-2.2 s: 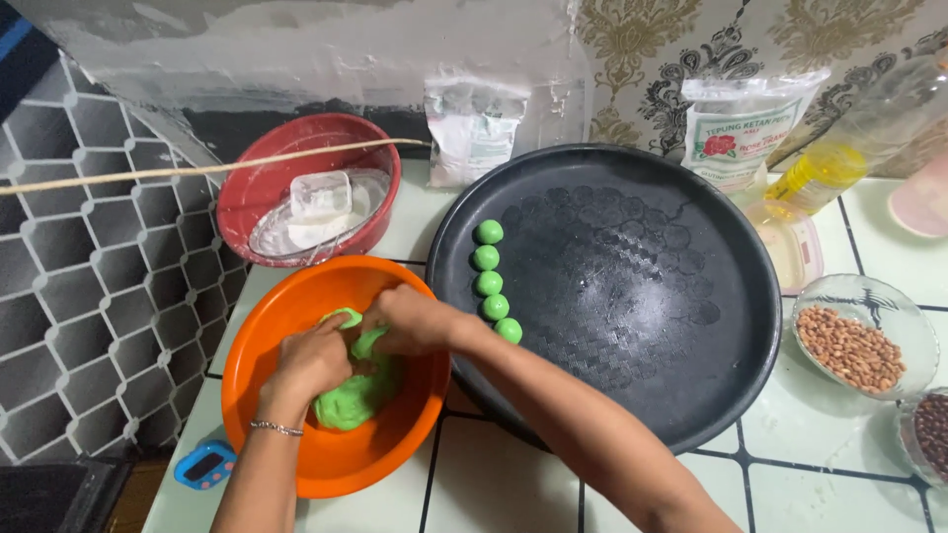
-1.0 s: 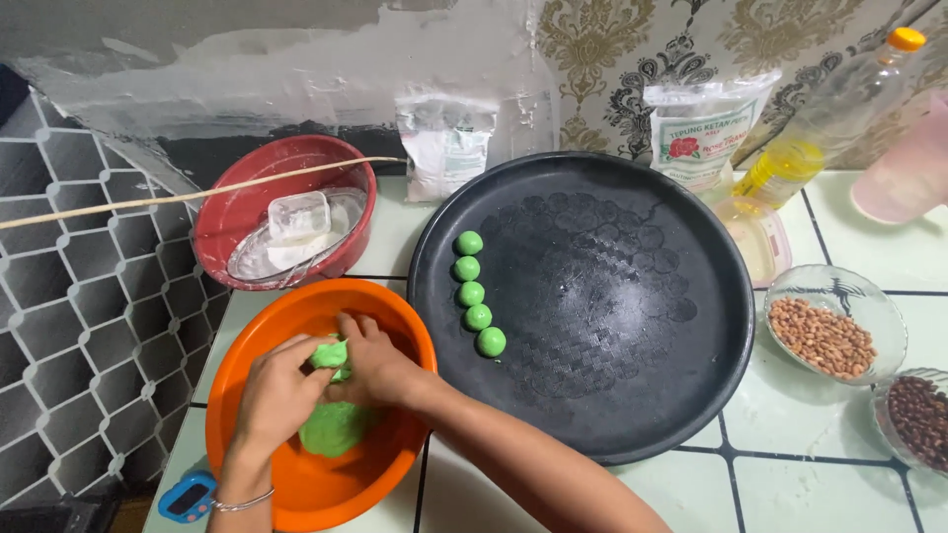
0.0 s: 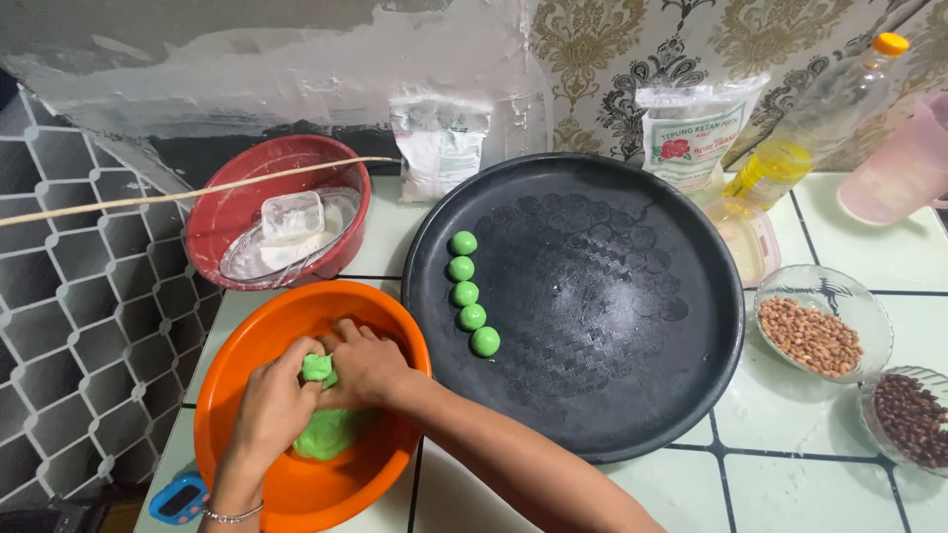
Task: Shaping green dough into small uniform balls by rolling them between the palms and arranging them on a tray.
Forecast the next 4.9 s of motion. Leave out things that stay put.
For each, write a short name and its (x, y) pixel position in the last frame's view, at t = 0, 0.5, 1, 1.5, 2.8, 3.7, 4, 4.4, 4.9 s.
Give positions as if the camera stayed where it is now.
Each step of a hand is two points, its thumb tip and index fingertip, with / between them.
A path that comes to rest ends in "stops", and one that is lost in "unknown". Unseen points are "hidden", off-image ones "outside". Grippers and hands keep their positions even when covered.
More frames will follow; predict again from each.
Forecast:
small piece of green dough: (317, 369) (326, 363) (316, 356) (306, 357) (262, 393) (614, 223) (584, 242) (549, 263) (549, 271)
left hand: (315, 390)/(317, 365) (321, 381)/(326, 353) (314, 370)/(317, 345) (310, 366)/(308, 346) (279, 396)/(273, 374) (569, 293)/(545, 226) (559, 220)/(595, 214) (561, 256)/(556, 245) (554, 251)/(575, 205)
right hand: (308, 403)/(320, 349) (321, 390)/(323, 347) (335, 364)/(334, 347) (319, 377)/(318, 337) (320, 352)/(315, 325) (600, 208)/(589, 194) (592, 251)/(574, 245) (657, 245)/(626, 210) (744, 270)/(739, 255)

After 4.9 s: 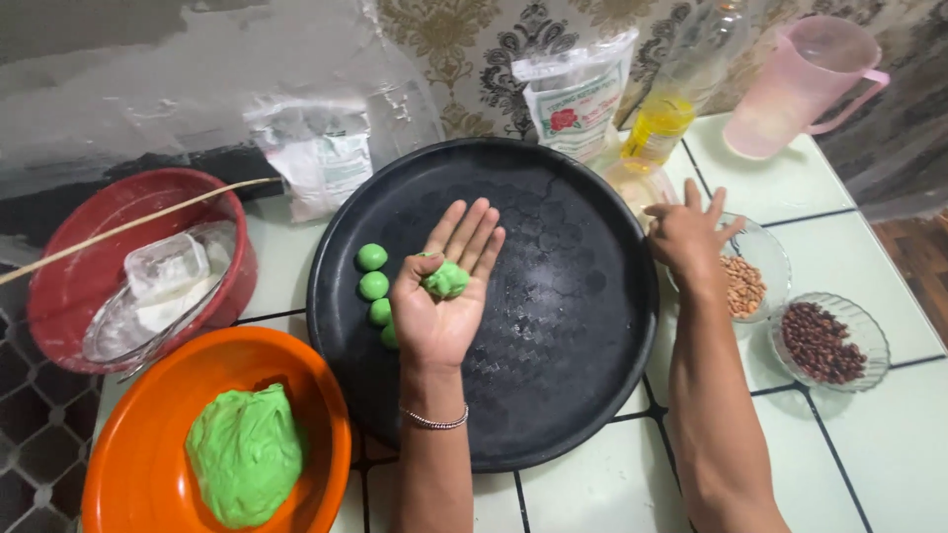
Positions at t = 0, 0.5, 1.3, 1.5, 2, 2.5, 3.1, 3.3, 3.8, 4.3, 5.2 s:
small piece of green dough: (444, 278) (418, 263) (436, 255) (484, 267) (509, 257) (500, 313) (529, 283) (530, 285) (532, 290) (534, 294) (544, 277)
left hand: (444, 258)/(460, 202) (402, 247)/(455, 184) (392, 228)/(473, 190) (426, 228)/(511, 190) (378, 246)/(492, 181) (412, 237)/(525, 187) (434, 250)/(543, 209) (445, 253)/(530, 189) (452, 243)/(539, 197) (433, 248)/(530, 200) (413, 245)/(508, 187)
right hand: (652, 225)/(646, 211) (535, 279)/(485, 249) (530, 311)/(521, 309) (490, 302)/(475, 244) (498, 270)/(475, 202) (497, 324)/(457, 255) (494, 284)/(481, 216) (473, 345)/(432, 297) (455, 347)/(437, 282) (505, 271)/(494, 206) (518, 264)/(496, 208)

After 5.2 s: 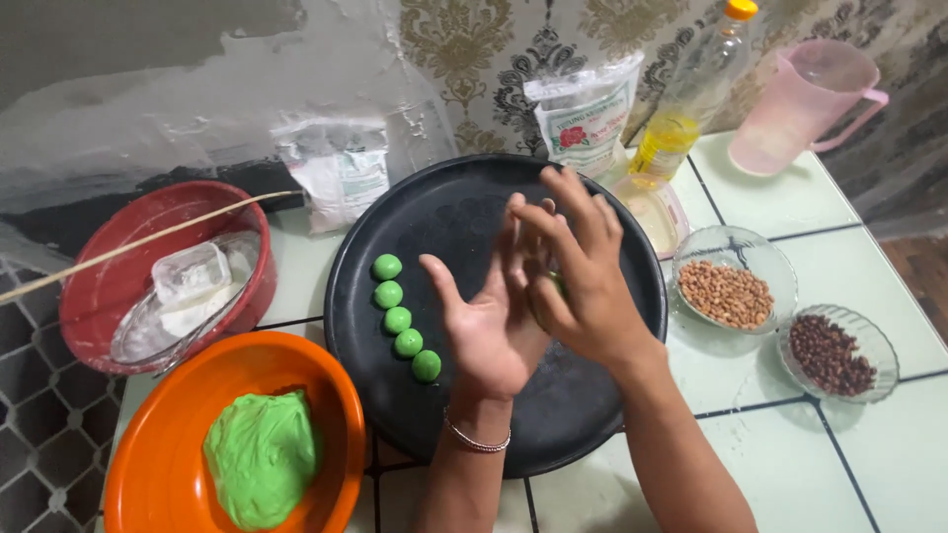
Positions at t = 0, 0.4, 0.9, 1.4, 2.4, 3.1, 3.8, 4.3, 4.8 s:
left hand: (430, 256)/(519, 202) (431, 256)/(529, 206) (428, 252)/(523, 205) (588, 266)/(565, 263) (456, 256)/(540, 213) (446, 265)/(523, 215) (424, 264)/(494, 202) (445, 266)/(525, 215) (437, 258)/(518, 214)
right hand: (529, 273)/(508, 220) (525, 266)/(521, 207) (527, 292)/(502, 229) (518, 289)/(499, 230) (489, 311)/(461, 258) (470, 367)/(422, 330) (529, 332)/(462, 316) (481, 344)/(441, 312) (495, 309)/(467, 251)

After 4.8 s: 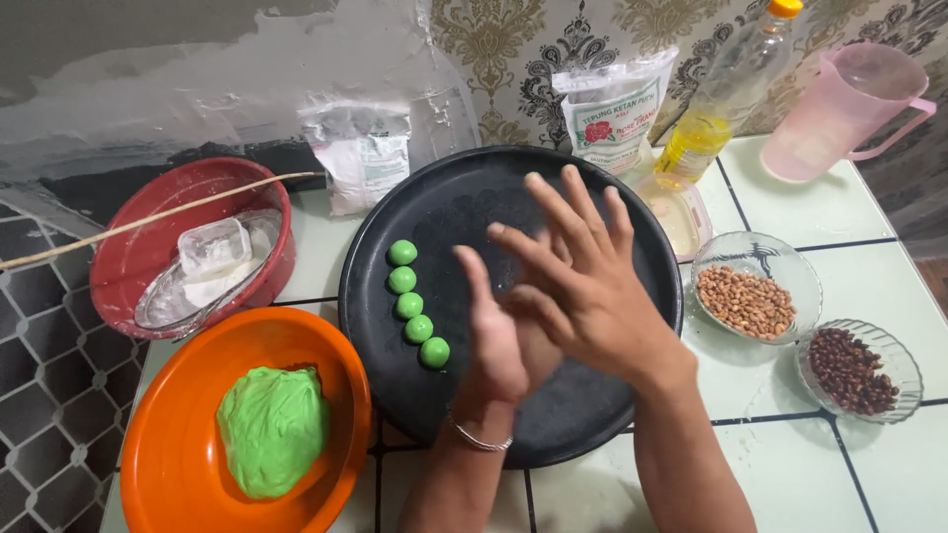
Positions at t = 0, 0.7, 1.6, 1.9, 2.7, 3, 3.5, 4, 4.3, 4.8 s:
small piece of green dough: hidden (562, 287) (545, 266) (535, 260) (520, 294) (514, 306) (523, 296) (531, 287) stops
left hand: (457, 248)/(541, 210) (566, 286)/(569, 255) (521, 271)/(515, 229) (510, 257)/(507, 234) (435, 243)/(526, 202) (434, 247)/(517, 208) (435, 246)/(529, 207) (426, 239)/(531, 202) (473, 246)/(554, 213) (431, 243)/(510, 193)
right hand: (512, 303)/(488, 243) (584, 294)/(575, 220) (544, 283)/(544, 245) (541, 283)/(532, 236) (483, 312)/(466, 253) (498, 341)/(454, 287) (491, 313)/(474, 250) (505, 281)/(498, 213) (474, 322)/(448, 284) (507, 288)/(483, 249)

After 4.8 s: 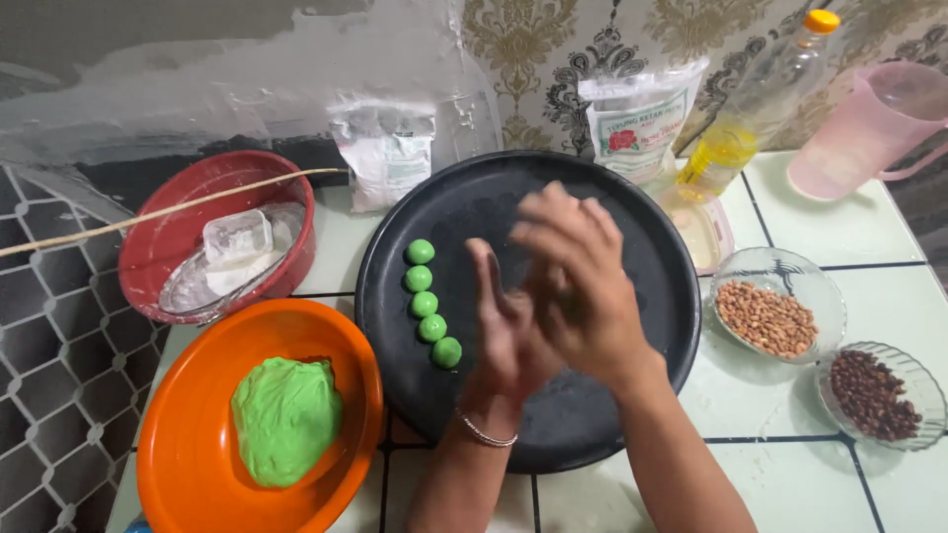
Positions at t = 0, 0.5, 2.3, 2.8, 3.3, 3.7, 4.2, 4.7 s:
small piece of green dough: (562, 288) (566, 287) (552, 292) (551, 308) (549, 325) (552, 318) (533, 302) (538, 320)
left hand: (457, 240)/(538, 195) (461, 245)/(548, 206) (453, 234)/(548, 207) (462, 238)/(558, 207) (476, 248)/(564, 218) (505, 243)/(598, 228) (428, 237)/(516, 190) (449, 243)/(534, 201)
right hand: (531, 289)/(511, 248) (541, 278)/(531, 221) (539, 306)/(515, 236) (510, 385)/(456, 311) (526, 319)/(504, 261) (524, 309)/(507, 237) (516, 302)/(507, 231) (532, 291)/(519, 230)

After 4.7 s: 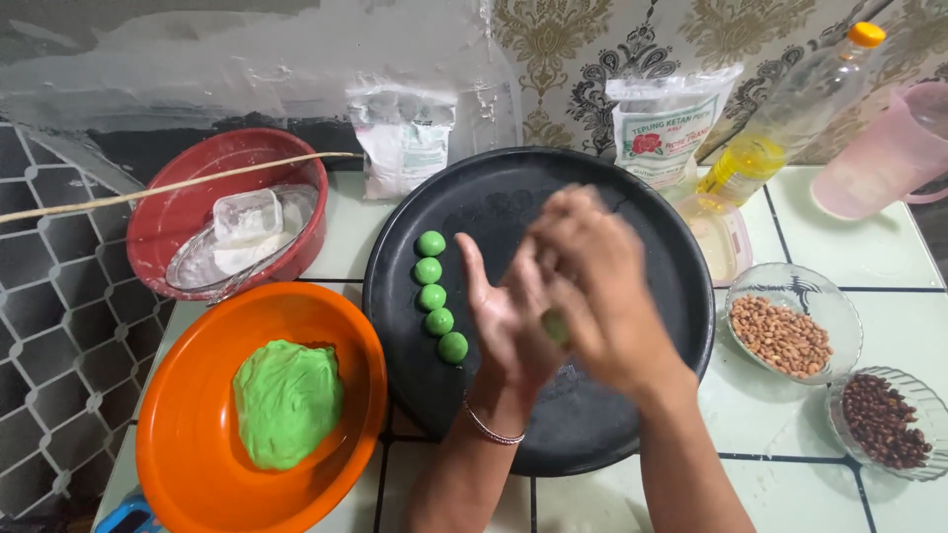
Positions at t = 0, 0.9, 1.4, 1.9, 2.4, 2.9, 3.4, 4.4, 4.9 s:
small piece of green dough: (555, 324) hidden hidden hidden (528, 298) (534, 272) (531, 275) (564, 267) (562, 281)
left hand: (467, 240)/(557, 201) (471, 235)/(570, 192) (488, 236)/(576, 208) (515, 262)/(612, 241) (539, 303)/(542, 276) (532, 288)/(535, 262) (517, 274)/(523, 255) (542, 258)/(545, 251) (548, 278)/(551, 280)
right hand: (553, 295)/(543, 232) (517, 376)/(472, 303) (504, 337)/(469, 287) (549, 294)/(556, 225) (557, 315)/(550, 238) (534, 313)/(535, 244) (559, 281)/(546, 250) (555, 276)/(568, 316) (564, 281)/(578, 319)

